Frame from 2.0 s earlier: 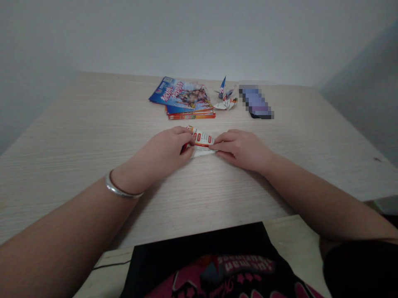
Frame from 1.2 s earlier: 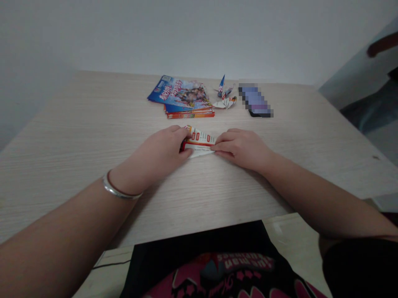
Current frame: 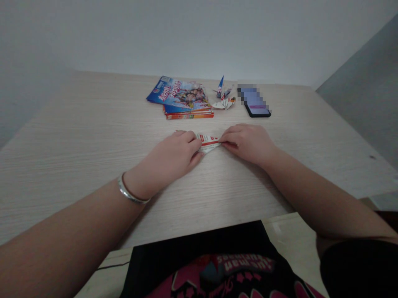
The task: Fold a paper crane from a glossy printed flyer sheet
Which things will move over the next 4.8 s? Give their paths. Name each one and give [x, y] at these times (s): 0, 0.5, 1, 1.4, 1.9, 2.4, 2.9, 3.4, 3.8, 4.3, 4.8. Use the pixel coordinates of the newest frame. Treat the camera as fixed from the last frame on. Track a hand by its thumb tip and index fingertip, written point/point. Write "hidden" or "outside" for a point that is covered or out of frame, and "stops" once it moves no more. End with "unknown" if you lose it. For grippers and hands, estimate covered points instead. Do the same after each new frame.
folded glossy flyer sheet: [205, 143] [200, 138] [189, 137] [184, 138] [178, 139] [178, 138] [177, 139] [178, 138] [178, 138] [180, 137] [198, 137]
left hand: [203, 154]/[199, 150] [204, 154]/[212, 147] [208, 162]/[213, 144] [209, 164]/[215, 145] [210, 165]/[217, 146] [210, 165]/[217, 146] [210, 165]/[217, 146] [210, 165]/[217, 146] [210, 165]/[217, 147] [210, 167]/[218, 148] [203, 172]/[210, 153]
right hand: [223, 142]/[220, 143] [221, 143]/[220, 146] [223, 144]/[221, 147] [227, 143]/[224, 146] [227, 143]/[225, 144] [232, 138]/[229, 139] [231, 141]/[227, 143] [235, 137]/[232, 140] [230, 143]/[226, 145] [230, 142]/[229, 144] [234, 140]/[234, 144]

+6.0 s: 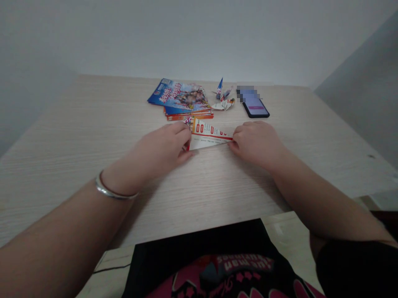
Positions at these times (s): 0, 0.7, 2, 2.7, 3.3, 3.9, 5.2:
folded glossy flyer sheet: [198, 136] [201, 143] [202, 143] [199, 136] [200, 138] [203, 143] [207, 143]
right hand: [231, 141]/[236, 142] [208, 146]/[210, 143] [209, 143]/[211, 145] [208, 143]/[210, 144] [209, 144]/[211, 145] [213, 143]/[215, 145] [236, 144]/[241, 135]

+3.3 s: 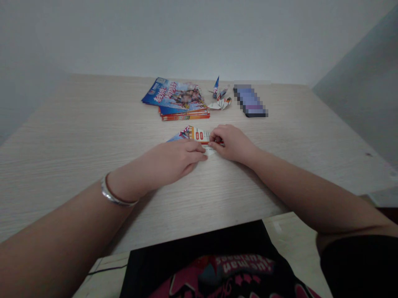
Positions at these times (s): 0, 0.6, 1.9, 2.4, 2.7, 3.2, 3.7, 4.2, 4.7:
folded glossy flyer sheet: [200, 138] [203, 143] [207, 143] [206, 143] [206, 137] [203, 136] [209, 141] [210, 138] [207, 135]
left hand: [198, 161]/[207, 163] [193, 159]/[193, 166] [202, 156]/[202, 137] [206, 159]/[202, 136] [200, 147]/[202, 143] [199, 141]/[195, 144] [201, 146]/[196, 149] [206, 138]/[203, 142] [196, 134]/[194, 137]
right hand: [209, 144]/[211, 145] [213, 143]/[215, 145] [237, 144]/[241, 134] [227, 150]/[220, 145] [219, 143]/[214, 143] [212, 140]/[211, 141] [214, 141]/[212, 143] [216, 141]/[215, 141] [228, 138]/[225, 136]

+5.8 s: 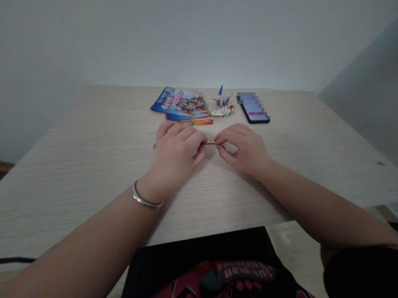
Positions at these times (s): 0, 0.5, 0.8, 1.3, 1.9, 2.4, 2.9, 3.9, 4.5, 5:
folded glossy flyer sheet: [210, 142] [203, 142] [200, 141] [200, 145] [204, 152] [205, 153] [205, 153] [204, 154] [203, 152] [205, 148]
left hand: [202, 143]/[202, 147] [193, 148]/[194, 151] [185, 147]/[186, 149] [181, 148]/[183, 147] [195, 152]/[196, 143] [199, 157]/[195, 145] [196, 151]/[189, 151] [181, 151]/[184, 137] [177, 150]/[187, 137] [196, 164]/[198, 146]
right hand: [219, 146]/[217, 149] [227, 152]/[228, 154] [232, 151]/[236, 151] [235, 150]/[235, 150] [217, 155]/[215, 143] [208, 171]/[209, 141] [212, 160]/[212, 155] [229, 151]/[222, 144] [230, 155]/[219, 148] [228, 148]/[223, 151]

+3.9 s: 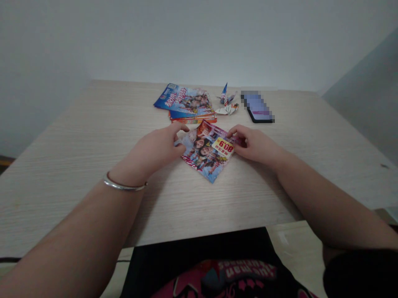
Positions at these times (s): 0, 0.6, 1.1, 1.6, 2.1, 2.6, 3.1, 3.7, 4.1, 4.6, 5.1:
folded glossy flyer sheet: [207, 150] [206, 148] [208, 144] [209, 137] [209, 138] [210, 137] [210, 135] [210, 133] [210, 139] [208, 142] [206, 139]
left hand: [183, 146]/[187, 132] [179, 145]/[190, 132] [199, 160]/[200, 142] [195, 146]/[192, 150] [188, 145]/[183, 138] [179, 145]/[187, 139] [185, 144]/[183, 143] [192, 141]/[198, 134] [204, 158]/[208, 157] [207, 159]/[209, 159] [202, 147]/[201, 149]
right hand: [233, 147]/[225, 140] [234, 152]/[223, 145] [232, 145]/[227, 148] [231, 143]/[232, 148] [228, 146]/[231, 140] [235, 148]/[232, 139] [238, 148]/[230, 141] [233, 143]/[228, 143] [230, 152]/[229, 150] [224, 156]/[217, 152] [228, 149]/[224, 148]

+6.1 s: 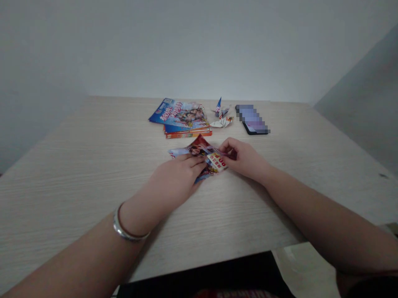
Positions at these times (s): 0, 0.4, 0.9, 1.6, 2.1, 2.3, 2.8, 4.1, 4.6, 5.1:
folded glossy flyer sheet: [203, 155] [204, 153] [201, 155] [200, 150] [199, 151] [198, 152] [198, 149] [198, 147] stops
left hand: [202, 177]/[207, 164] [205, 178]/[209, 165] [199, 163]/[193, 163] [194, 173]/[199, 162] [199, 179]/[201, 165] [199, 177]/[199, 163] [197, 177]/[199, 165] [204, 178]/[200, 156] [204, 178]/[201, 158] [203, 179]/[204, 159]
right hand: [220, 159]/[220, 156] [220, 157]/[215, 148] [218, 167]/[217, 168] [216, 161]/[215, 162] [214, 164]/[209, 161] [215, 167]/[208, 162] [214, 163]/[207, 160] [217, 161]/[211, 159] [216, 162]/[211, 160] [220, 161]/[214, 159]

